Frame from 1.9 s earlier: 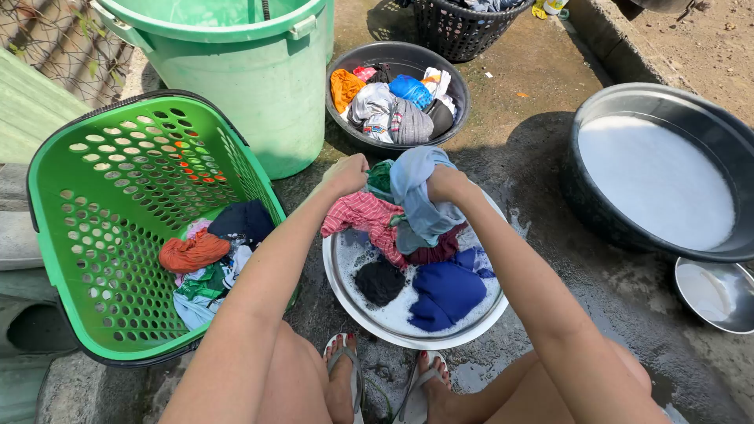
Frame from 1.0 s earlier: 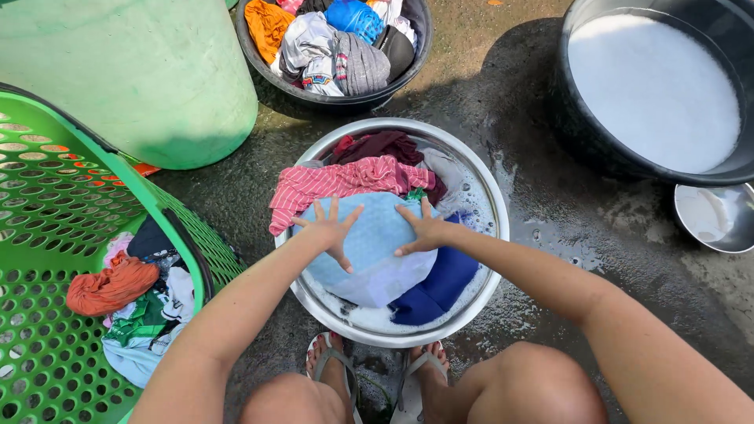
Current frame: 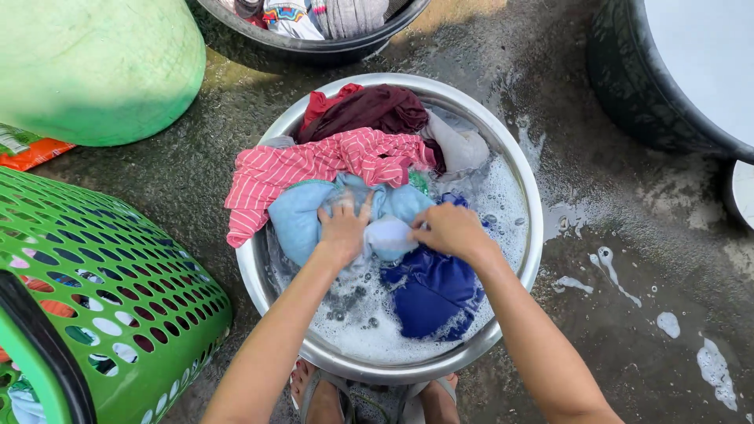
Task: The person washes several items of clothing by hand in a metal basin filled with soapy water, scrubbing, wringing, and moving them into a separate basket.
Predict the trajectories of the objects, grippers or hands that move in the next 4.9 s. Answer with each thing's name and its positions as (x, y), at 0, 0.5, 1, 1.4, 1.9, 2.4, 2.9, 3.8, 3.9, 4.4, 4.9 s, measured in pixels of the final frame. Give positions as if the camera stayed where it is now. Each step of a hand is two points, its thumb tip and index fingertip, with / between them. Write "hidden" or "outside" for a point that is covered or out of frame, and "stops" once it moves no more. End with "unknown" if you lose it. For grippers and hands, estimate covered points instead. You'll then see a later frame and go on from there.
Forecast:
light blue garment: (348, 218) (343, 240) (404, 310) stops
pink striped garment: (318, 167) (295, 183) (399, 166) (510, 173) (443, 200) (415, 225) (444, 166) (389, 143) (395, 92) (375, 180) (377, 171)
light grey garment: (459, 147) (459, 147) (459, 147) (459, 147) (463, 147) (370, 160) (350, 240) stops
maroon garment: (375, 113) (375, 113) (375, 113) (375, 113) (372, 123) (356, 186) (286, 208) stops
left hand: (360, 235)/(368, 201) (344, 238)/(334, 181) (350, 210)/(330, 196) (421, 187)/(417, 186) (425, 158)/(455, 135) (314, 164)/(331, 152) (415, 176)/(417, 161) (444, 30)/(431, 18) outside (385, 170)/(355, 146) (363, 152)/(351, 140)
right hand: (416, 240)/(416, 229) (373, 191)/(374, 162) (500, 95)/(461, 123) (619, 108)/(608, 128) (476, 230)/(468, 223) (450, 209)/(455, 194) (473, 111)/(470, 61) (415, 160)/(409, 152) (484, 110)/(474, 87) (397, 157)/(407, 146) (395, 152)/(413, 147)

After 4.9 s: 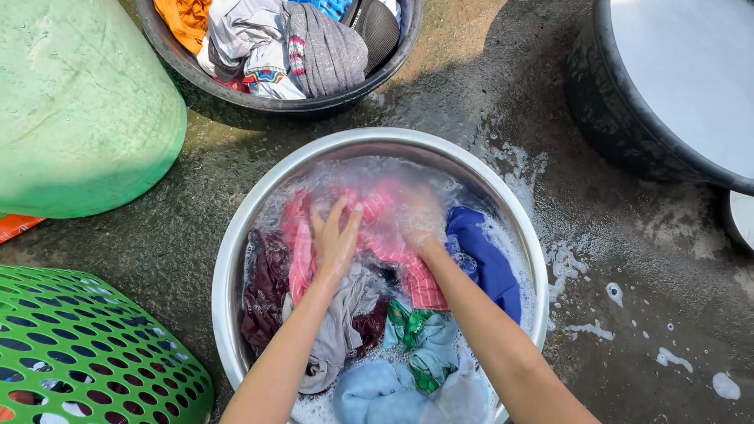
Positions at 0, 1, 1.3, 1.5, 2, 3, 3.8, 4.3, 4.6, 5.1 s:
pink striped garment: (371, 230) (376, 213) (350, 237) (341, 238) (371, 227) (417, 240) (372, 224) (374, 222) (394, 211) (368, 200)
left hand: (356, 213)/(344, 200) (363, 228)/(364, 208) (355, 246)/(369, 239) (336, 226)/(357, 225) (361, 254)/(348, 226) (369, 236)/(388, 230) (373, 239)/(365, 197) (352, 234)/(351, 210) (335, 226)/(332, 156) (377, 250)/(370, 217)
right hand: (388, 210)/(406, 203) (413, 226)/(410, 213) (322, 293)/(330, 287) (351, 213)/(363, 222) (401, 247)/(411, 238) (493, 222)/(480, 184) (384, 243)/(398, 201) (409, 211)/(401, 201) (447, 216)/(436, 188) (395, 253)/(400, 248)

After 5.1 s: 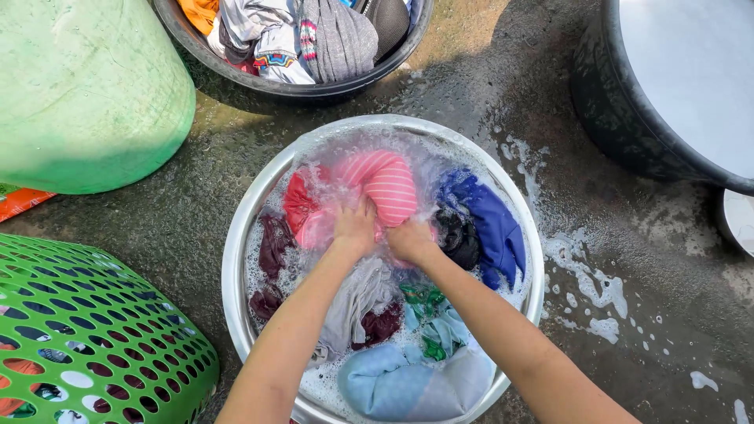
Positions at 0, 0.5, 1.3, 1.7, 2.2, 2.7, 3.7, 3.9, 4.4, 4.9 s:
pink striped garment: (375, 191) (376, 210) (382, 248) (346, 231) (349, 266) (361, 315) outside outside hidden hidden
red garment: (303, 203) (303, 203) (303, 203) (303, 203) (303, 203) (303, 203) (308, 228) (295, 228) (351, 195) (351, 193)
left hand: (378, 241)/(373, 208) (413, 272)/(365, 199) (330, 201)/(351, 181) (327, 181)/(345, 176) (356, 215)/(366, 213) (383, 272)/(381, 273) (319, 247)/(317, 236) (306, 196)/(310, 184) (240, 143)/(268, 147) (343, 216)/(338, 209)
right hand: (396, 246)/(400, 241) (395, 184)/(383, 189) (445, 224)/(407, 211) (412, 236)/(349, 231) (342, 301)/(351, 291) (329, 350)/(328, 340) (369, 174)/(359, 157) (358, 263)/(339, 212) (453, 166)/(454, 159) (393, 212)/(393, 197)

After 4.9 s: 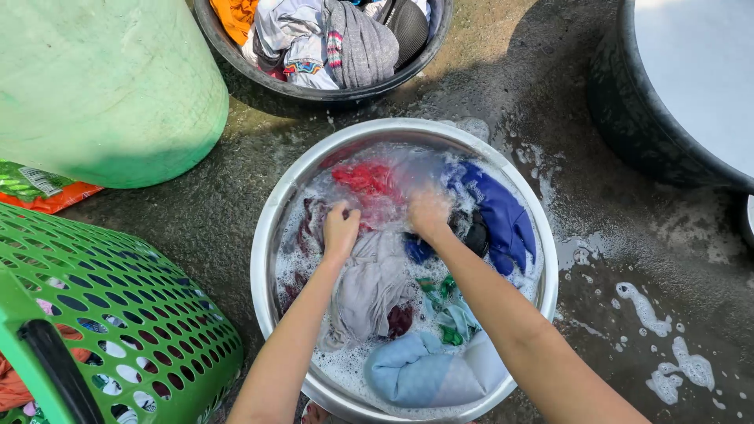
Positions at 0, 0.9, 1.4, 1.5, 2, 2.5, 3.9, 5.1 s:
red garment: (371, 186) (362, 235) (345, 211) (379, 210) (391, 211) (407, 189) (384, 223) (387, 218)
left hand: (363, 210)/(358, 203) (357, 218)/(362, 222) (269, 154)/(299, 172) (292, 154)/(290, 174) (363, 240)/(353, 187) (332, 157)/(325, 151) (351, 228)/(311, 200) (393, 222)/(349, 182)
right hand: (410, 204)/(410, 191) (341, 288)/(351, 276) (461, 176)/(448, 179) (484, 148)/(471, 163) (432, 203)/(434, 207) (493, 105)/(484, 117) (423, 204)/(441, 187) (420, 189)/(424, 175)

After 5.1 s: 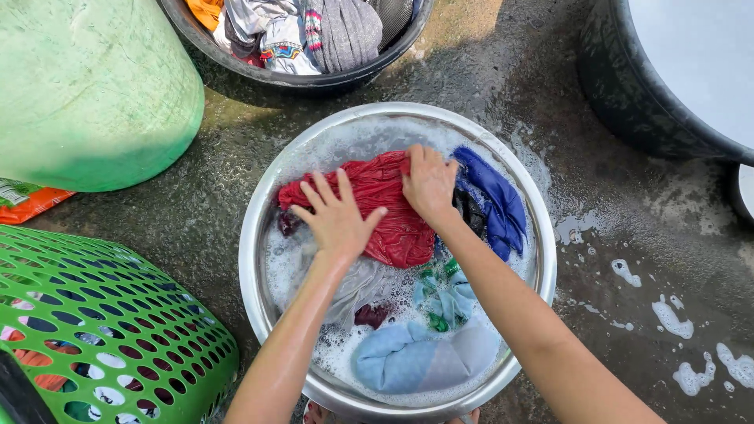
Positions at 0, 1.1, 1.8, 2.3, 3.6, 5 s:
red garment: (377, 206) (390, 170) (361, 205) (352, 196) outside hidden
light grey garment: (365, 289) (365, 289) (365, 289) (365, 289) (356, 301) (349, 198)
left hand: (383, 210)/(335, 170) (407, 182)/(395, 117) (324, 156)/(350, 140) (311, 159)/(331, 166) (352, 286)/(330, 257) (341, 198)/(341, 195)
right hand: (409, 175)/(413, 160) (442, 166)/(414, 174) (413, 197)/(376, 194) (383, 196)/(383, 180) outside (376, 201)/(388, 194)

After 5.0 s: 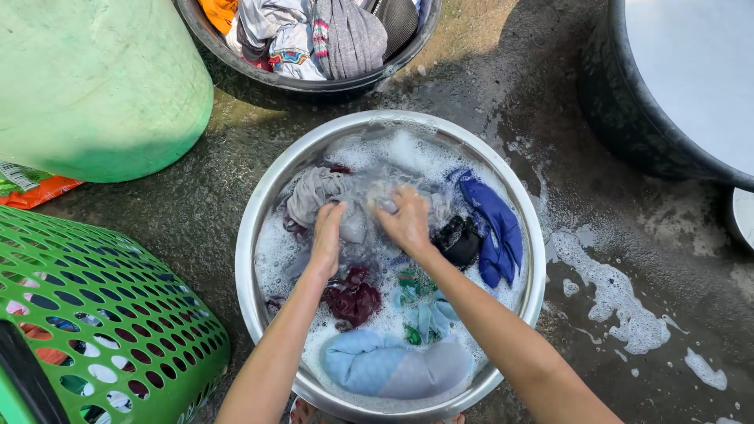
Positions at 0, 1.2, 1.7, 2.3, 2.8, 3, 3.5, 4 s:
light grey garment: (348, 206) (360, 239) (393, 236) (398, 204) (383, 220) (392, 232) (384, 231) (381, 222)
left hand: (342, 205)/(341, 203) (321, 219)/(339, 199) (381, 213)/(372, 194) (337, 204)/(306, 164) (365, 226)/(352, 209) (352, 191)/(373, 188) (351, 205)/(318, 195) (380, 259)/(359, 204)
right hand: (375, 210)/(387, 205) (274, 312)/(293, 305) (396, 210)/(394, 170) (456, 153)/(455, 159) (400, 222)/(415, 214) (339, 254)/(344, 245) (433, 181)/(449, 180) (398, 233)/(408, 216)

